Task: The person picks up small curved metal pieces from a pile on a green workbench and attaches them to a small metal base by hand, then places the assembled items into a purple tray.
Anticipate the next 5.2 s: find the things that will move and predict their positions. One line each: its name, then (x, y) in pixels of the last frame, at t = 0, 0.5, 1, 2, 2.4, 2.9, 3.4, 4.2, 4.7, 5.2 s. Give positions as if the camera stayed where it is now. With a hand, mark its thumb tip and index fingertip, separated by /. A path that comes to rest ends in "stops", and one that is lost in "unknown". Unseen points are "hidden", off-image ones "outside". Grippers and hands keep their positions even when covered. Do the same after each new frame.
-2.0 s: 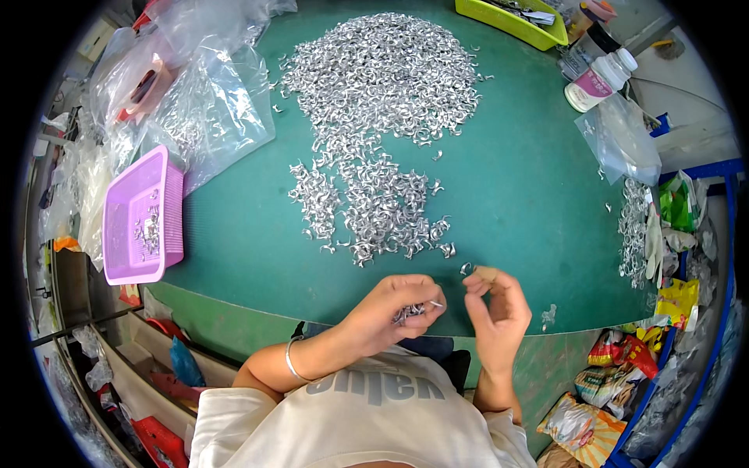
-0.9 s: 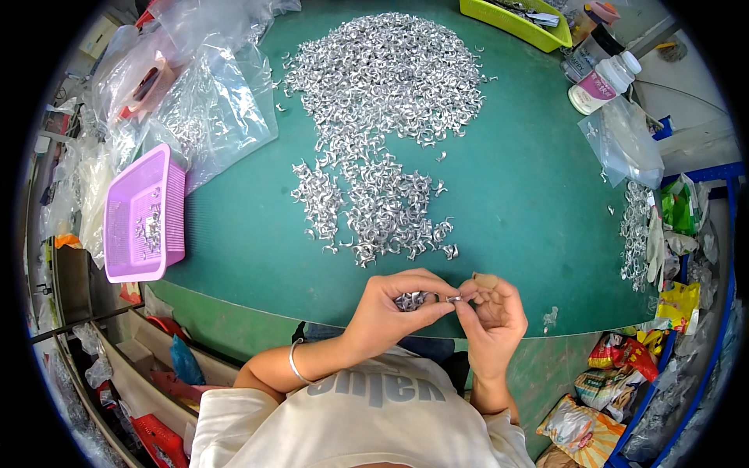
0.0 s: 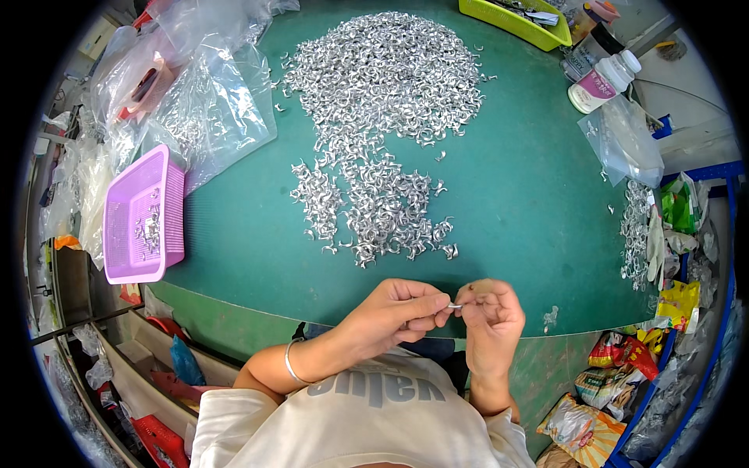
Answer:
handful of small curved metal pieces: (408, 322) (408, 316) (404, 286) (405, 304) (408, 302) (407, 297) (397, 282) (382, 287) (383, 287) (396, 279)
small curved metal piece: (451, 250) (451, 249) (451, 290) (460, 305) (461, 307) (465, 300) (602, 181) hidden hidden hidden
left hand: (443, 294)/(449, 312) (432, 296)/(441, 311) (439, 287)/(449, 278) (443, 310)/(451, 302) (444, 307)/(451, 302) (440, 301)/(448, 287) (426, 285)/(433, 275) (415, 283)/(422, 279) (415, 284)/(422, 278) (424, 275)/(430, 273)
right hand: (460, 305)/(473, 286) (459, 259)/(466, 242) (460, 291)/(451, 272) (453, 309)/(472, 294) (457, 312)/(477, 296) (467, 301)/(484, 290) (603, 190)/(611, 185) (457, 238)/(454, 226) (525, 209)/(530, 200) (595, 177)/(597, 175)

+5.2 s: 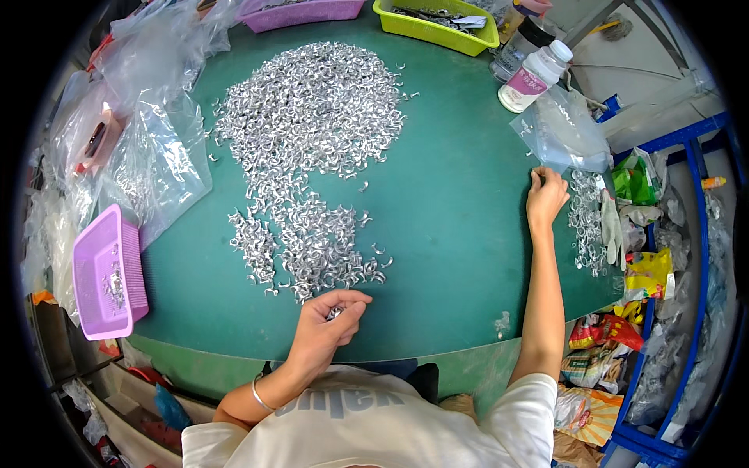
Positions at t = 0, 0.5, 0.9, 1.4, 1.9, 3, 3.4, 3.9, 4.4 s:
handful of small curved metal pieces: (335, 312) (360, 309) (349, 319) (350, 328) hidden (333, 319) (336, 328) (336, 332) (333, 340)
small curved metal piece: hidden (402, 298) (396, 311) (400, 321) (541, 171) hidden hidden hidden hidden
left hand: (360, 305)/(367, 302) (398, 310)/(398, 287) (391, 319)/(390, 305) (394, 331)/(391, 319) (340, 289)/(355, 293) (370, 321)/(370, 297) (373, 330)/(374, 318) (371, 333)/(373, 324) (373, 342)/(375, 331)
right hand: (533, 173)/(536, 171) (403, 301)/(413, 286) (404, 315)/(413, 293) (409, 319)/(418, 299) (543, 174)/(548, 170) (387, 330)/(379, 304) (388, 331)/(384, 316) (388, 335)/(387, 319) (386, 341)/(390, 322)

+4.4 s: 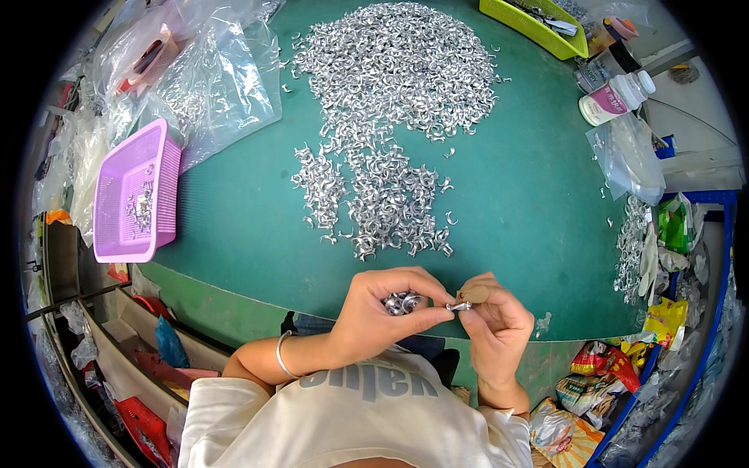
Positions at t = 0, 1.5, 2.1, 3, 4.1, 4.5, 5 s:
handful of small curved metal pieces: (400, 303) (399, 308) (401, 301) (394, 280) (392, 296) (386, 296) (394, 280)
small curved metal piece: hidden hidden hidden hidden (448, 249) (455, 250) (452, 270)
left hand: (444, 314)/(449, 302) (443, 320)/(445, 307) (415, 281)/(426, 286) (429, 285)/(434, 277) (409, 274)/(422, 281) (407, 268)/(418, 279) (430, 285)/(434, 267)
right hand: (453, 315)/(464, 296) (452, 312)/(454, 301) (472, 263)/(479, 249) (445, 289)/(453, 269) (464, 264)/(469, 250) (466, 256)/(468, 247) (455, 271)/(457, 259)

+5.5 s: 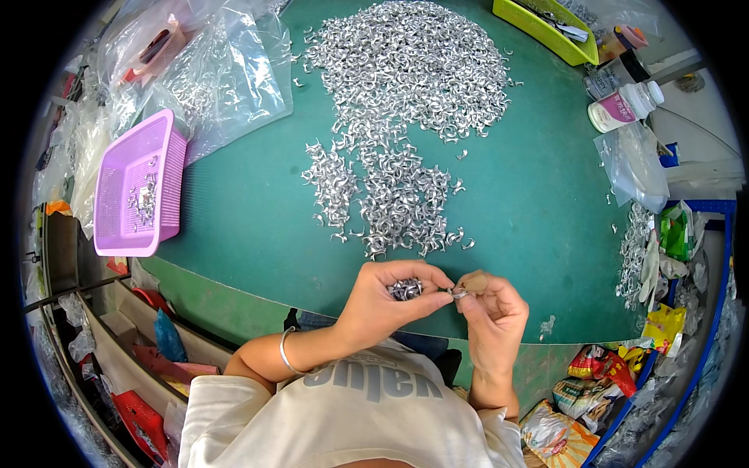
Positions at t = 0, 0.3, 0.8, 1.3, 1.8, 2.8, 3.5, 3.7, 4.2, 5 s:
left hand: (443, 297)/(447, 287) (445, 302)/(450, 292) (447, 303)/(449, 295) (443, 304)/(450, 295) outside (421, 276)/(428, 295) (446, 305)/(452, 289) (446, 302)/(453, 290) (449, 303)/(453, 300) (449, 308)/(457, 300)
right hand: (458, 299)/(467, 281) (462, 302)/(467, 289) (460, 305)/(468, 292) (459, 308)/(469, 296) (479, 271)/(480, 260) (464, 254)/(475, 237) (462, 305)/(475, 292) (457, 308)/(477, 295) (461, 310)/(481, 296) (458, 317)/(483, 305)

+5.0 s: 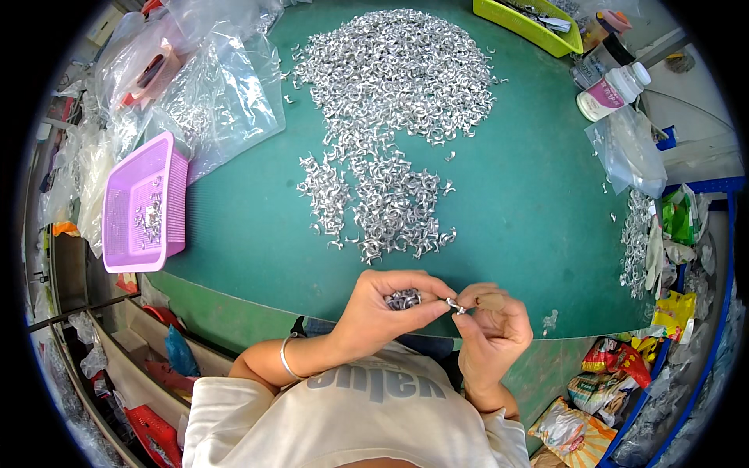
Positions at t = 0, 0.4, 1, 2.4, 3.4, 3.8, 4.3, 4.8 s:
handful of small curved metal pieces: (403, 300) (404, 300) (405, 303) (358, 295) (363, 290) (364, 288) (363, 285) (366, 275)
small curved metal piece: hidden hidden hidden hidden hidden hidden (418, 235) (409, 267)
left hand: (441, 306)/(449, 298) (441, 308)/(448, 300) (443, 312)/(449, 304) (367, 258)/(373, 294) (390, 281)/(404, 291) (390, 279)/(403, 288) (390, 273)/(404, 278) (398, 270)/(400, 257)
right hand: (451, 314)/(475, 301) (440, 322)/(463, 322) (459, 314)/(479, 306) (427, 256)/(415, 233) (444, 242)/(449, 230) (422, 237)/(426, 230) (419, 242)/(424, 230) (416, 277)/(420, 266)

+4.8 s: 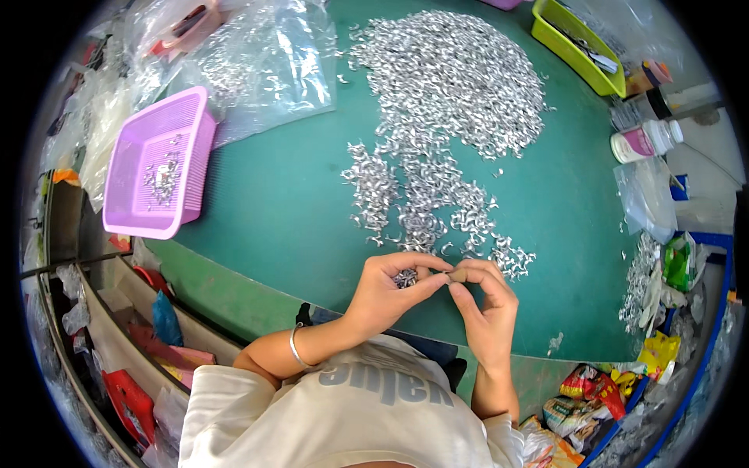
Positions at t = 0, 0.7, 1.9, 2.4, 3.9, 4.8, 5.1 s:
handful of small curved metal pieces: (405, 278) (305, 253) (409, 297) (414, 284) (410, 286) (434, 295) (434, 300)
small curved metal piece: hidden (467, 259) (462, 301) (518, 274) hidden hidden hidden
small curved metal piece: hidden hidden hidden hidden (488, 256) (485, 300) (487, 307)
left hand: (438, 279)/(442, 266) (335, 243)/(340, 225) (450, 308)/(455, 293) (450, 289)/(458, 273) (441, 289)/(447, 283) (473, 303)/(479, 288) (472, 306)/(479, 294)
right hand: (452, 288)/(459, 278) (471, 264)/(477, 259) (464, 309)/(469, 290) (525, 275)/(531, 271) (490, 264)/(494, 254) (480, 309)/(488, 293) (481, 314)/(492, 299)

